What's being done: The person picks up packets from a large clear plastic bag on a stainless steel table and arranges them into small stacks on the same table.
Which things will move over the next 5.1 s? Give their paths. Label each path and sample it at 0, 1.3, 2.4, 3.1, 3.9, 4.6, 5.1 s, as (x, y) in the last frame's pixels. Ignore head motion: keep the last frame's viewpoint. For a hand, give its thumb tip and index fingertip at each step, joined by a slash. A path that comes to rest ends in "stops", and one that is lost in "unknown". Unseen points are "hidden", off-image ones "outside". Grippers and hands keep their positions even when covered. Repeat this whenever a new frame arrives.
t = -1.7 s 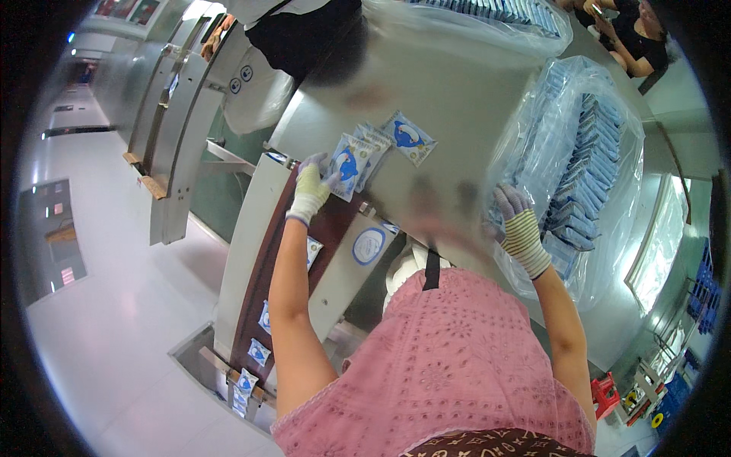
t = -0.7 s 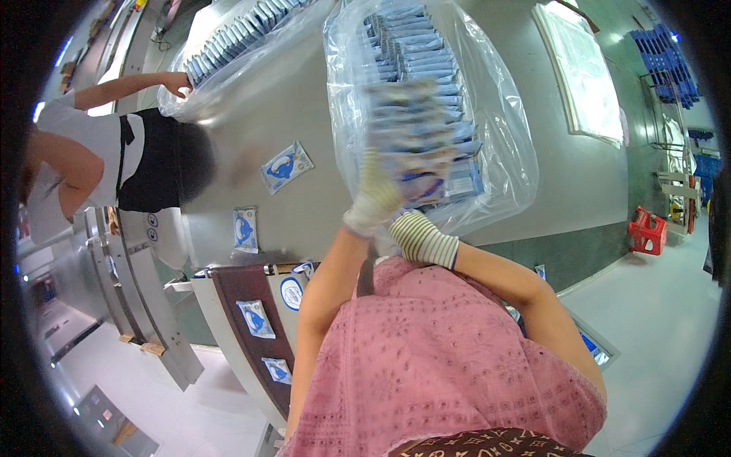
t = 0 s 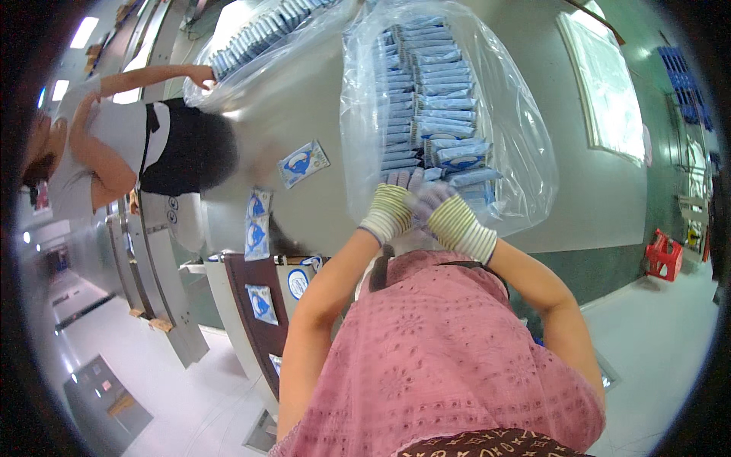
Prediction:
large clear plastic bag of packets: (443, 120) (443, 120) (443, 120) (443, 120) (441, 116) (431, 110) (434, 111)
stack of blue packets: (400, 166) (413, 207) stops
stack of blue packets: hidden (255, 247) (298, 173) (379, 119) (391, 145) (387, 159) (404, 161)
left hand: (419, 206)/(416, 173) (262, 239)/(255, 233) (303, 185)/(292, 173) (397, 173)/(359, 118) (377, 153)/(369, 133) (366, 160)/(354, 148) (249, 268)/(242, 264)
right hand: (422, 220)/(406, 195) (433, 213)/(422, 168) (434, 217)/(416, 172) (434, 218)/(416, 177) (398, 165)/(395, 126) (410, 187)/(390, 132) (425, 181)/(399, 127)

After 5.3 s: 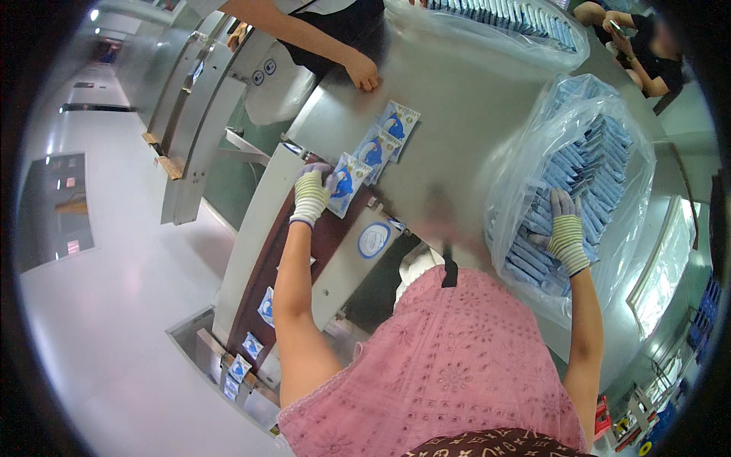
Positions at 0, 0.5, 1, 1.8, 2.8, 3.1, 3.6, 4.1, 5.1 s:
stack of blue packets: (347, 183) (428, 148) (455, 184) (498, 128) (549, 167) (547, 168) (546, 196) hidden hidden
single blue and white packet: hidden hidden (509, 132) (630, 261) stops
stack of blue packets: hidden hidden hidden hidden hidden hidden hidden (305, 253) (424, 131)
left hand: (330, 177)/(327, 168) (419, 168)/(407, 145) (446, 190)/(448, 167) (516, 159)/(521, 132) (553, 146)/(551, 144) (535, 138)/(532, 120) (417, 197)/(423, 181) (308, 265)/(293, 244) (423, 155)/(410, 131)
right hand: (537, 241)/(555, 190) (514, 195)/(527, 153) (536, 151)/(536, 140) (579, 220)/(589, 203) (537, 186)/(553, 159) (540, 188)/(558, 157) (544, 189)/(557, 159) (553, 185)/(562, 157) (546, 191)/(562, 163)

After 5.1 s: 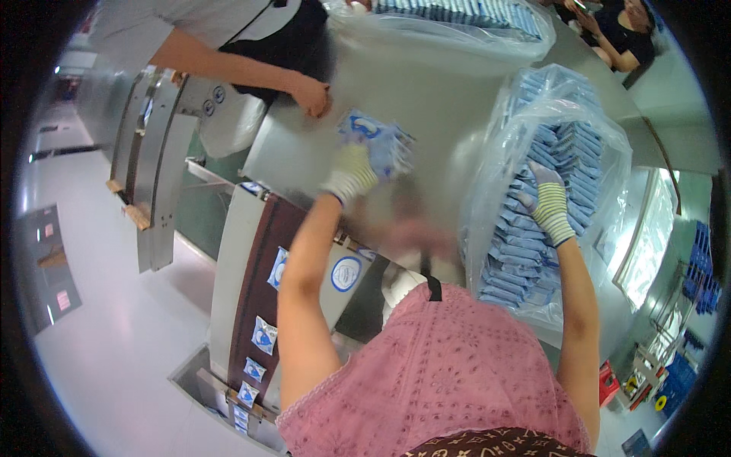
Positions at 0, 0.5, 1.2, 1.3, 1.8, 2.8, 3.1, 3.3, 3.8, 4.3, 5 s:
stack of blue packets: (383, 149) (396, 172) (533, 125) (545, 146) (533, 147) hidden hidden hidden hidden hidden hidden
stack of blue packets: hidden hidden hidden hidden hidden (281, 290) (299, 238) (333, 183) (395, 203) (414, 167) (541, 107)
left hand: (385, 175)/(368, 150) (378, 192)/(381, 155) (521, 163)/(536, 132) (539, 154)/(541, 133) (534, 117)/(525, 106) (282, 288)/(266, 271) (304, 242)/(297, 230) (337, 183)/(320, 167) (386, 212)/(381, 194) (425, 170)/(416, 148) (537, 136)/(542, 105)
right hand: (518, 195)/(533, 163) (511, 196)/(528, 164) (534, 182)/(546, 158) (546, 152)/(558, 131) (527, 157)/(541, 129) (538, 146)/(553, 125) (541, 148)/(556, 128) (541, 150)/(558, 129) (536, 156)/(554, 134) (525, 156)/(544, 132) (535, 157)/(548, 142)

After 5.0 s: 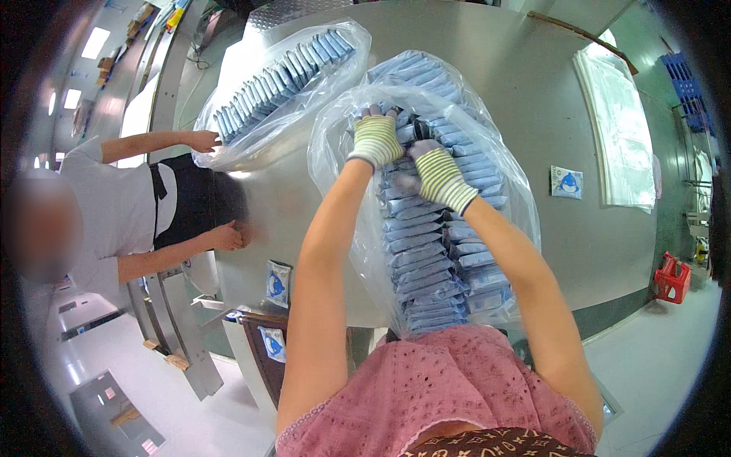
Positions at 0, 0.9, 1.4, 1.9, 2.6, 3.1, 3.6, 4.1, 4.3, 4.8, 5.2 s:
stack of blue packets: hidden hidden hidden (296, 374) (308, 271) (289, 246) (307, 181) (394, 95) (384, 104) (354, 117) hidden
left hand: (400, 149)/(388, 115) (337, 111)/(319, 101) (317, 285)/(301, 272) (309, 385)/(289, 379) (316, 282)/(301, 271) (297, 254)/(287, 251) (322, 212)/(321, 172) (384, 111)/(379, 83) (379, 114)/(373, 89) (333, 113)/(319, 100) (326, 107)/(313, 90)
right hand: (398, 178)/(410, 148) (387, 141)/(391, 112) (398, 126)/(401, 98) (418, 111)/(411, 87) (427, 113)/(420, 91) (408, 127)/(405, 100) (388, 140)/(397, 110) (381, 148)/(392, 114) (378, 141)/(388, 115) (346, 122)/(352, 99) (418, 101)/(428, 93)

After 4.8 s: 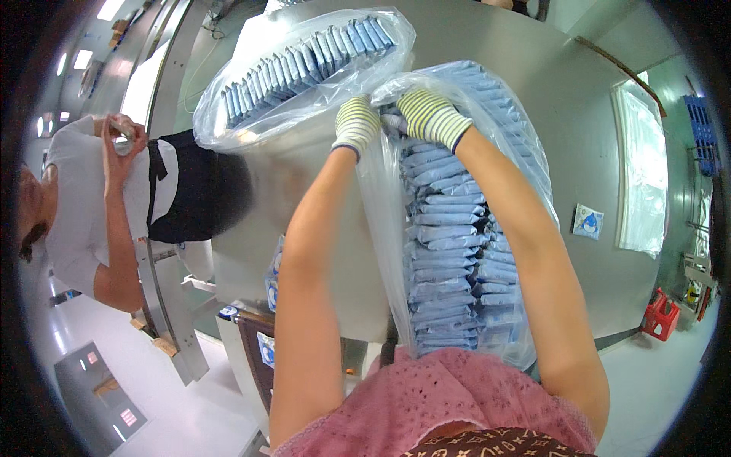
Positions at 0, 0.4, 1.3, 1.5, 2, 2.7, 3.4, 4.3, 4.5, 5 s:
large clear plastic bag of packets: (457, 211) (461, 218) (475, 288) (478, 305) (471, 283) (458, 293) (479, 303) (504, 299) (493, 267) (484, 253)
stack of blue packets: hidden hidden hidden hidden hidden (276, 320) (356, 295) (501, 319) (507, 323) (479, 321)
left hand: (370, 110)/(356, 91) (372, 107)/(358, 83) (339, 348)/(326, 325) (342, 369)/(329, 345) (334, 371)/(323, 360) (261, 315)/(251, 304) (354, 298)/(345, 282) (487, 335)/(505, 299) (487, 339)/(509, 303) (497, 330)/(509, 309)
right hand: (385, 124)/(394, 97) (470, 118)/(479, 109) (539, 403)/(539, 400) (519, 432)/(529, 416) (611, 131)/(619, 121) (489, 307)/(487, 273) (525, 339)/(537, 315) (565, 372)/(577, 343) (547, 334)/(545, 309) (499, 376)/(520, 339)

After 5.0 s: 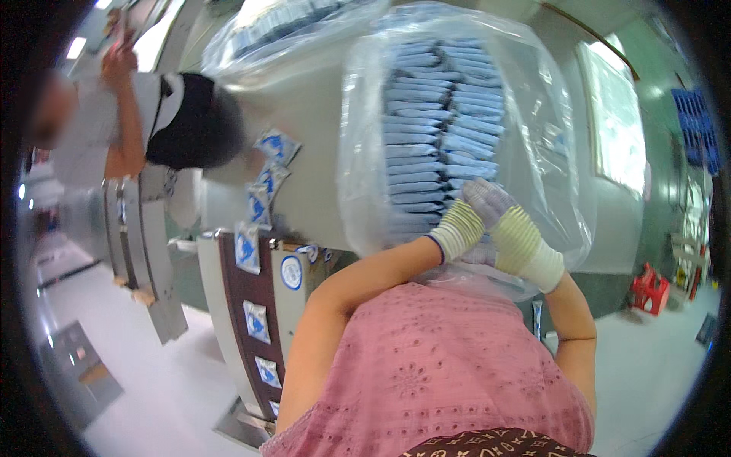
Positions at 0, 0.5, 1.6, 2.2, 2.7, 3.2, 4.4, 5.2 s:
stack of blue packets: (463, 200) (464, 220) (464, 220) (464, 220) (464, 220) hidden hidden hidden
stack of blue packets: hidden hidden (281, 178) (279, 196) (348, 132) (475, 231) (470, 227) (470, 227)
left hand: (483, 230)/(493, 202) (268, 254)/(258, 243) (293, 179)/(279, 170) (283, 201)/(276, 189) (372, 177)/(368, 131) (481, 213)/(509, 165) (449, 172)/(448, 153) (268, 286)/(255, 277)
right hand: (494, 246)/(505, 193) (476, 235)/(474, 191) (474, 237)/(477, 190) (471, 239)/(475, 192) (466, 244)/(463, 198) (481, 244)/(486, 217) (468, 217)/(481, 161) (492, 193)/(498, 157)

